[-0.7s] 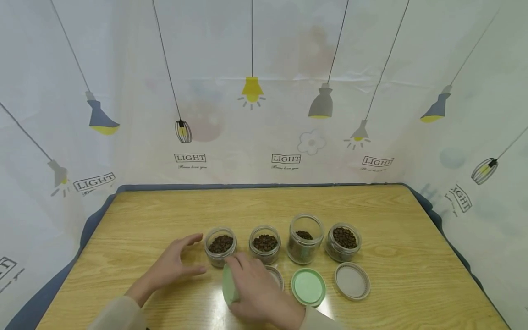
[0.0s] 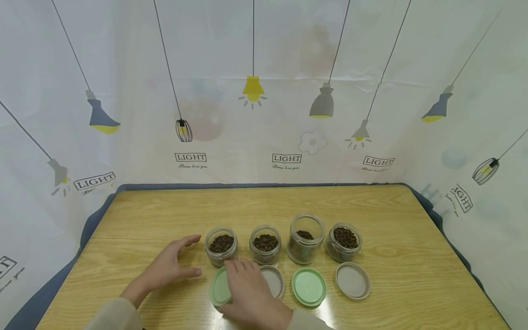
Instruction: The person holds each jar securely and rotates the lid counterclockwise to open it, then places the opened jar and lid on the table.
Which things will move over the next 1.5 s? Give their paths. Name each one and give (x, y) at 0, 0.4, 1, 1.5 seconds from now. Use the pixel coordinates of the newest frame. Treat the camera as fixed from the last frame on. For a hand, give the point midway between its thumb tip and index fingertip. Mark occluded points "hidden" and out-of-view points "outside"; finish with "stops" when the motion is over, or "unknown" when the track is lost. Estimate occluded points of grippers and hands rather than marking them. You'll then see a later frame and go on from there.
right hand: (225, 277) (226, 279) (226, 287) (230, 281)

